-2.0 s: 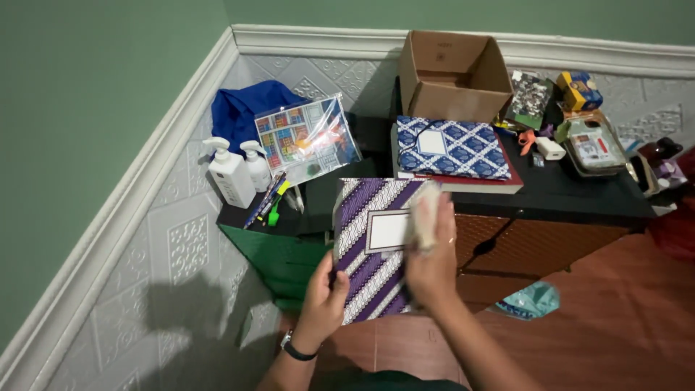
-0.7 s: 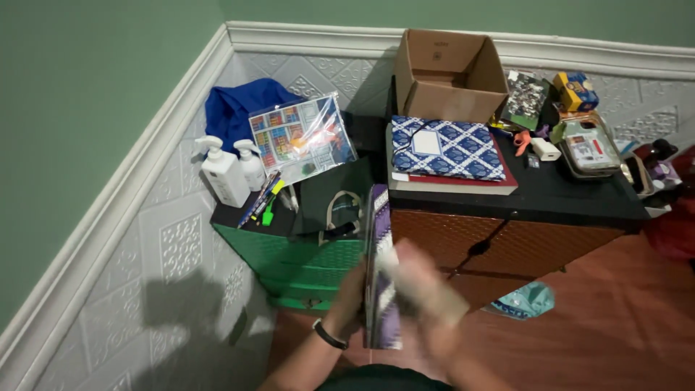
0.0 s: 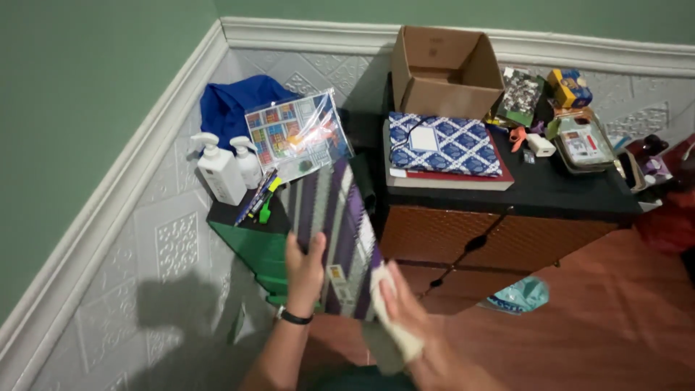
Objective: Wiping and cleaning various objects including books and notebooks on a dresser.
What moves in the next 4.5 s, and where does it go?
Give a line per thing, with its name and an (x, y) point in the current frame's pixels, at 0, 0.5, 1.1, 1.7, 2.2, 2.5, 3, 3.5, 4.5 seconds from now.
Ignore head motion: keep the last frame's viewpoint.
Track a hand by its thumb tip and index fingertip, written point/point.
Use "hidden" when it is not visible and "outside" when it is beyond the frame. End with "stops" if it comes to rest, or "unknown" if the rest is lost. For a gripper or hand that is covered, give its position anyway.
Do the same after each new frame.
purple and white striped notebook: (331, 239) (399, 263) (388, 266) (401, 276) (398, 250) (370, 227) (364, 222) (374, 217) (407, 249)
beige cloth: (389, 324) (470, 200) (422, 227) (442, 218) (432, 224) (423, 272) (444, 228) (474, 248) (488, 219)
left hand: (321, 235)/(315, 226) (353, 262)/(353, 228) (365, 282)/(352, 238) (381, 282)/(363, 241) (370, 260)/(357, 220) (326, 241)/(326, 208) (316, 224)/(323, 197) (328, 231)/(333, 208) (355, 232)/(362, 208)
right hand: (393, 330)/(378, 284) (458, 210)/(455, 174) (399, 247)/(392, 211) (413, 224)/(417, 187) (408, 240)/(412, 206) (398, 303)/(390, 261) (439, 238)/(439, 197) (466, 265)/(489, 217) (510, 212)/(463, 185)

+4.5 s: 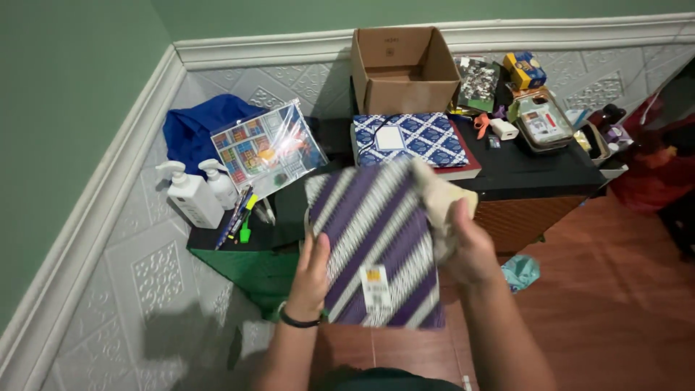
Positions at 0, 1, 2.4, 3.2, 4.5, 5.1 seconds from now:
purple and white striped notebook: (375, 244) (380, 289) (366, 290) (370, 304) (418, 152) (413, 144)
beige cloth: (443, 204) (387, 216) (422, 209) (392, 229) (438, 240) (395, 207)
left hand: (321, 236)/(326, 210) (356, 281)/(353, 254) (360, 265)/(377, 265) (346, 280)/(359, 273) (424, 120)/(403, 107) (414, 132)/(402, 121)
right hand: (461, 195)/(416, 174) (397, 224)/(403, 246) (444, 203)/(434, 202) (400, 249)/(395, 215) (429, 200)/(430, 214) (397, 168)/(395, 188)

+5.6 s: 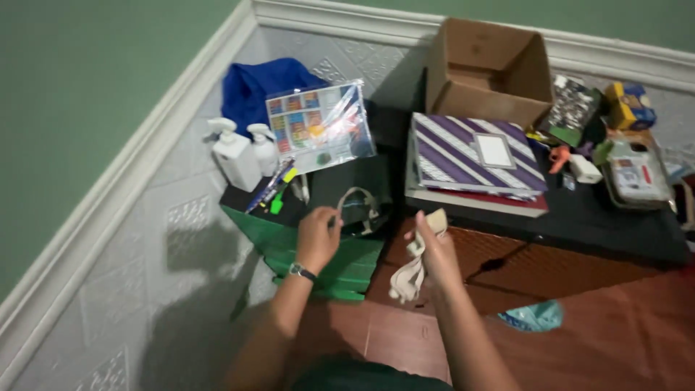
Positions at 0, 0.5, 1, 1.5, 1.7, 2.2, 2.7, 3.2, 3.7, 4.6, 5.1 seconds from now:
beige cloth: (416, 258) (364, 263) (341, 250) (336, 245) (336, 245) (332, 246) (335, 191) (342, 208) (391, 286) (386, 313) (395, 264)
black highlighter with yellow cap: (281, 185) (281, 185) (281, 185) (281, 185) (288, 178) (296, 174) (310, 185) (328, 200) (355, 221) (367, 239) (388, 238)
left hand: (338, 220)/(337, 216) (285, 201)/(285, 201) (284, 188)/(278, 187) (282, 184)/(276, 183) (287, 184)/(279, 180) (294, 179)/(286, 170) (297, 209)/(325, 188) (300, 238)/(344, 205) (330, 224)/(348, 217) (357, 245)/(368, 247) (393, 265)/(396, 251)
right hand: (422, 215)/(416, 230) (354, 228)/(350, 241) (332, 219)/(330, 233) (332, 215)/(328, 228) (332, 213)/(327, 227) (330, 214)/(324, 228) (334, 210)/(339, 185) (348, 231)/(348, 196) (399, 288)/(384, 273) (392, 316)/(369, 297) (397, 277)/(409, 234)

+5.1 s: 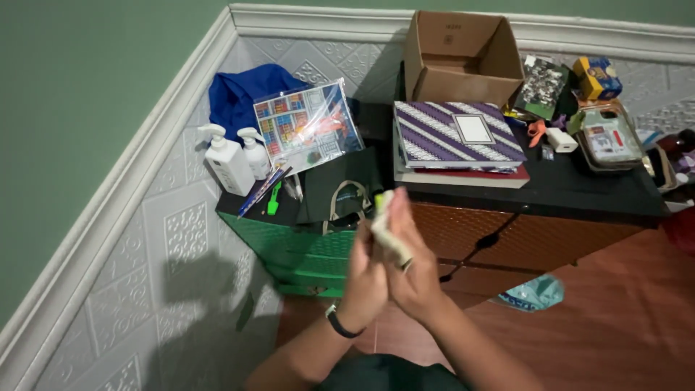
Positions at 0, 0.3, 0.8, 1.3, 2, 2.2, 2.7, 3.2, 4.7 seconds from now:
beige cloth: (389, 232) (386, 295) (395, 220) (417, 305) (568, 214) (547, 195) (552, 212) (403, 262) (334, 242)
black highlighter with yellow cap: (380, 213) (363, 215) (371, 221) (379, 228) (561, 170) (539, 161) (529, 168) stops
blue patterned pencil: (257, 195) (257, 195) (257, 195) (257, 195) (257, 195) (257, 195) (257, 195) (257, 195) (273, 183)
left hand: (388, 238)/(389, 225) (349, 222)/(369, 214) (370, 226)/(382, 209) (364, 218)/(385, 219) (538, 227)/(527, 198) (533, 244)/(530, 222) (497, 255)/(501, 240) (404, 244)/(395, 238) (262, 195)/(261, 196)
right hand: (392, 245)/(398, 202) (388, 290)/(374, 260) (384, 249)/(377, 211) (420, 312)/(408, 279) (568, 197)/(575, 188) (548, 182)/(551, 178) (551, 182)/(555, 169) (418, 234)/(442, 199) (366, 218)/(333, 221)

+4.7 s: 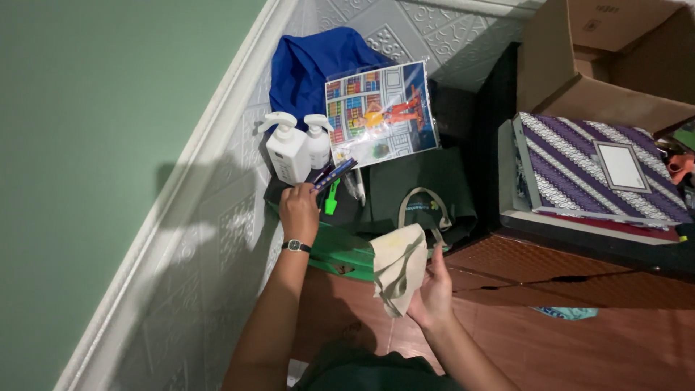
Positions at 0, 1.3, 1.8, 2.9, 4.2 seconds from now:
beige cloth: (399, 266) (466, 296) (483, 321) (514, 324) (550, 324)
blue patterned pencil: (329, 178) (502, 273) (539, 287) (577, 281) (609, 314)
left hand: (315, 191)/(313, 192) (474, 325)/(480, 309) (478, 354)/(478, 347) (515, 357)/(511, 346) (551, 346)/(530, 357)
right hand: (441, 247)/(398, 241) (508, 288)/(470, 290) (516, 313)/(485, 308) (544, 310)/(509, 312) (563, 339)/(551, 325)

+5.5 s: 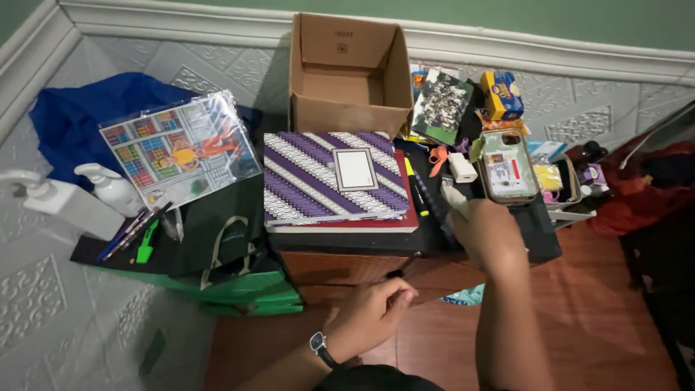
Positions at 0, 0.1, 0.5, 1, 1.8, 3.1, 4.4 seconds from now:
beige cloth: (454, 202) (454, 211) (416, 277) (211, 307) (202, 300) (234, 281) (305, 300)
blue patterned pencil: (430, 205) (430, 220) stops
black patterned pencil: (141, 229) (141, 229) (141, 229) (141, 229) (154, 222) (227, 309) (282, 303)
left hand: (412, 296)/(412, 294) (410, 296)/(411, 294) (359, 293)/(350, 268) (137, 242)/(141, 239) (131, 239)/(132, 239) (211, 328)/(223, 328) (232, 334)/(222, 325)
right hand: (450, 212)/(464, 221) (454, 218)/(467, 222) (427, 288)/(419, 277) (227, 272)/(201, 281) (219, 269)/(198, 273) (260, 249)/(236, 252) (320, 296)/(307, 289)

